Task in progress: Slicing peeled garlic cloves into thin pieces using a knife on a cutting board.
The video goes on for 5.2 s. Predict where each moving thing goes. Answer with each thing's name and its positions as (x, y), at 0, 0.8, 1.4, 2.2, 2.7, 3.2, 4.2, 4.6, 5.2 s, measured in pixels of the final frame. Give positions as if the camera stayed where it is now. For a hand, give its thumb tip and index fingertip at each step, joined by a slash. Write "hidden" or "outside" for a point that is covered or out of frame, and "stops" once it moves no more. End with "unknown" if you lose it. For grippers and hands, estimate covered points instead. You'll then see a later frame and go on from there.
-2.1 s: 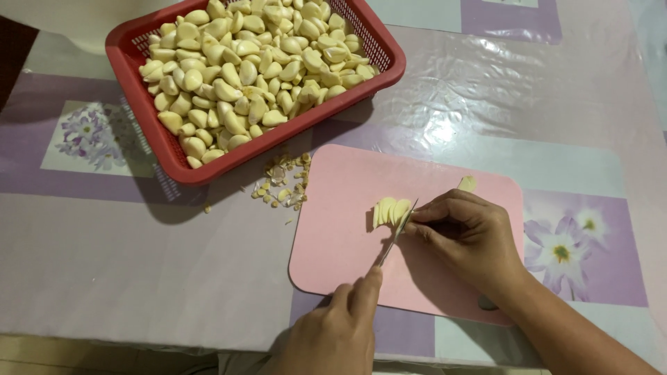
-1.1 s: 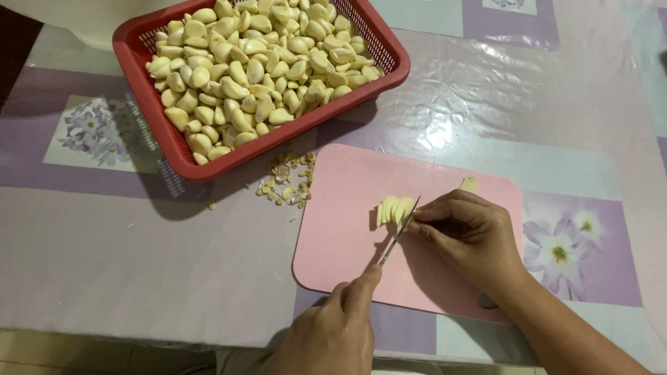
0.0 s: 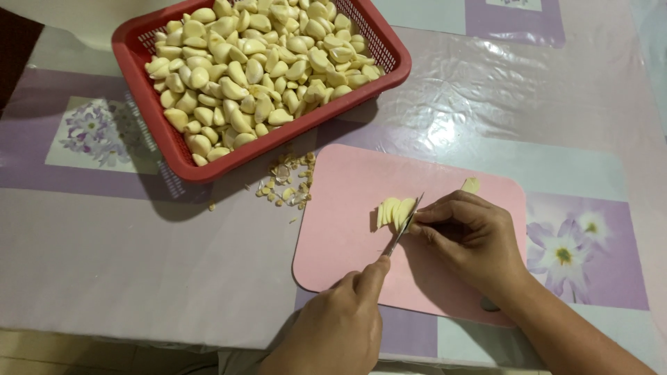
left hand: (372, 313)/(384, 265) (361, 322)/(377, 271) (371, 315)/(382, 266) (360, 313)/(373, 269) (362, 322)/(376, 272) (369, 317)/(380, 267) (368, 313)/(380, 265) (369, 321)/(381, 268) (374, 320)/(383, 269)

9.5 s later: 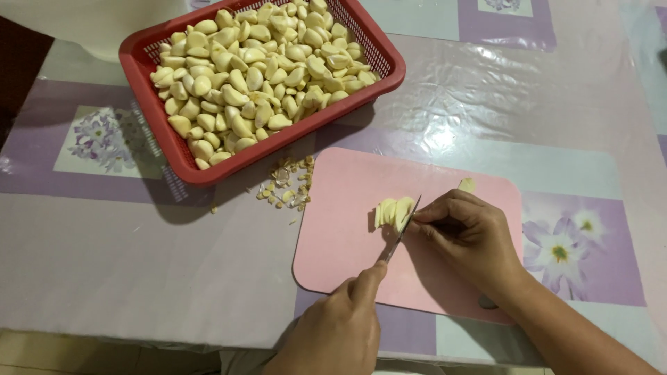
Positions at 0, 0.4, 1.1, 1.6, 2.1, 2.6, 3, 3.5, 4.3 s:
small knife with dark green handle: (389, 253) (385, 258) (365, 262) (364, 273) (350, 259) (349, 256) (352, 259) (380, 255) (385, 259)
peeled garlic clove: (410, 219) (406, 220) (391, 220) (381, 216) stops
peeled garlic clove: hidden hidden hidden hidden (313, 65) (375, 79) (434, 184) (415, 224) (413, 225)
left hand: (371, 315)/(381, 268) (368, 318)/(379, 274) (335, 298)/(361, 266) (333, 296)/(367, 270) (325, 297)/(353, 256) (321, 295)/(348, 255) (332, 299)/(347, 253) (358, 308)/(374, 264) (353, 313)/(375, 267)
right hand: (417, 225)/(417, 219) (416, 226)/(416, 219) (470, 196)/(463, 194) (451, 201)/(445, 179) (323, 78)/(308, 51) (392, 93)/(370, 70) (448, 198)/(429, 171) (418, 236)/(416, 222) (411, 236)/(416, 227)

